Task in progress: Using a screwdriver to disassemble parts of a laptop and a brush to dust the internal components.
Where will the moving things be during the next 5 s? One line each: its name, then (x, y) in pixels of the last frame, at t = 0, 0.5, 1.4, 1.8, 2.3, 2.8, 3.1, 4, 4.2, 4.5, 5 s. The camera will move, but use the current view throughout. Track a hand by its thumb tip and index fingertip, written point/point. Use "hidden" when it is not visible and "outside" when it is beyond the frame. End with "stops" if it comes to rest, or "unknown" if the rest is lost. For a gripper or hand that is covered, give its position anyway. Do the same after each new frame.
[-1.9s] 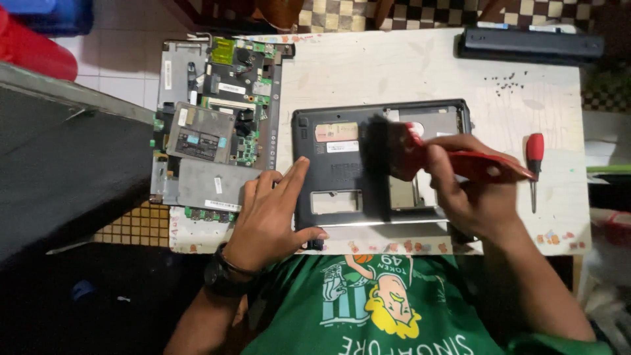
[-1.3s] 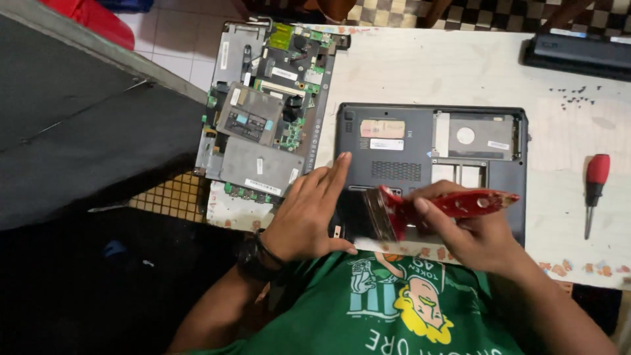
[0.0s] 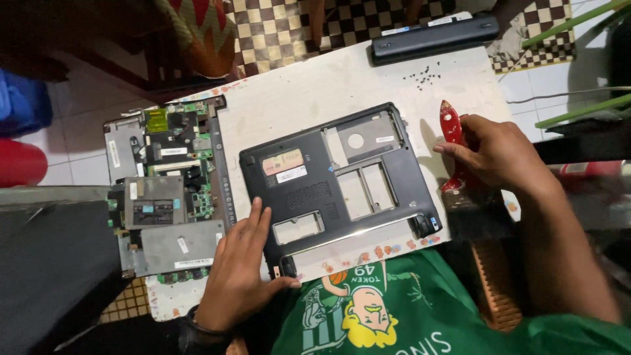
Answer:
red-handled paintbrush: (463, 177) (436, 182) stops
red-handled screwdriver: (457, 140) (467, 127) (459, 116) (398, 115) (385, 116) (384, 120) (384, 136) (406, 128) (406, 130) (402, 127) (400, 128)
right hand: (439, 148)/(456, 139) (428, 157)/(456, 154) (471, 100)/(482, 101) (416, 109)/(425, 106) (399, 118)/(407, 112) (399, 121)/(409, 117) (389, 145)/(398, 132) (407, 137)/(410, 125) (409, 139)/(412, 126) (406, 139)/(412, 126) (403, 139)/(406, 129)

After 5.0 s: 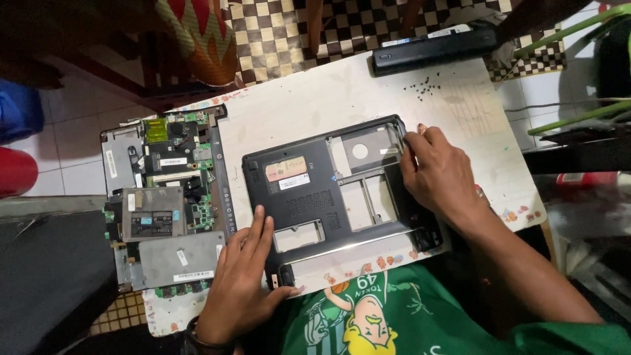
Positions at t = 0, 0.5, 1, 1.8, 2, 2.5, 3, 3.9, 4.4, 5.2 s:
red-handled screwdriver: (404, 140) (439, 137) (435, 121) (419, 125) (419, 127) (439, 137) (428, 141) (417, 143) (402, 148) (361, 164)
right hand: (406, 149)/(409, 140) (435, 144)/(439, 127) (432, 115)/(436, 117) (410, 125)/(419, 128) (408, 130)/(419, 130) (432, 136)/(442, 141) (415, 142)/(427, 145) (405, 146)/(415, 151) (394, 149)/(400, 151) (357, 166)/(359, 165)

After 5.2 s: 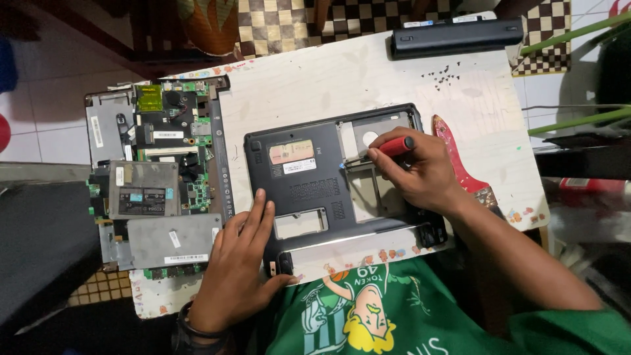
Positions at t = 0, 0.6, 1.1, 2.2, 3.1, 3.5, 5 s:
red-handled screwdriver: (375, 152) (375, 152) (376, 153) (376, 152) (369, 109) (372, 113) (436, 112)
right hand: (371, 154)/(372, 153) (372, 155)/(372, 152) (372, 155)/(374, 150) (373, 156)/(371, 151) (365, 110)/(365, 110) (365, 115)/(366, 112) (429, 110)/(432, 106)

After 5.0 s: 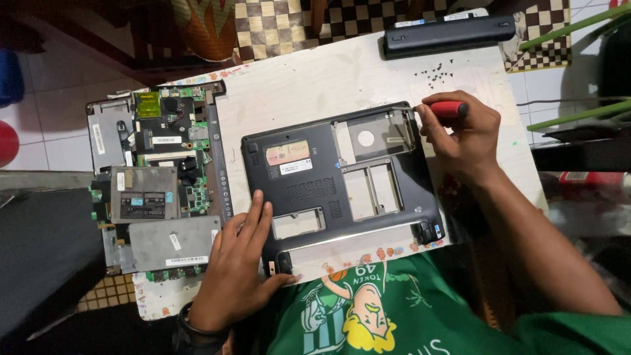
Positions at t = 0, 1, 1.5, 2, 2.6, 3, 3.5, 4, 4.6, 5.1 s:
red-handled screwdriver: (428, 109) (401, 123) (375, 137) (372, 156) (379, 169) (346, 219) (337, 225) (313, 232) (299, 237) (304, 242)
right hand: (421, 108)/(424, 104) (396, 128)/(398, 117) (374, 143)/(375, 135) (370, 160)/(369, 151) (375, 176)/(375, 162) (346, 231)/(342, 213) (339, 239)/(335, 218) (319, 244)/(310, 228) (304, 251)/(294, 230) (314, 255)/(301, 234)

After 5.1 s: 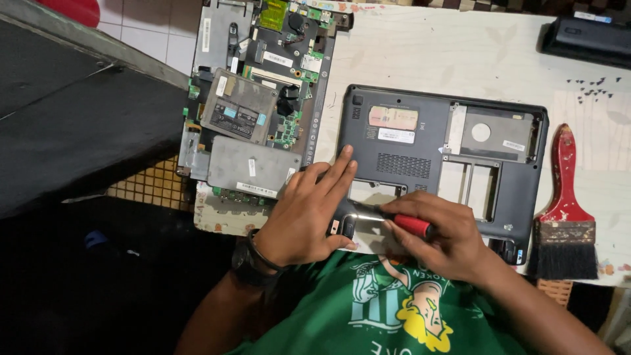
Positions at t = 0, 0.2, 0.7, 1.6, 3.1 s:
red-handled screwdriver: (389, 216) (390, 212) (398, 209) (431, 210) (450, 206)
right hand: (396, 233)/(388, 207) (394, 223)/(386, 201) (400, 221)/(392, 204) (434, 221)/(425, 207) (452, 221)/(444, 203)

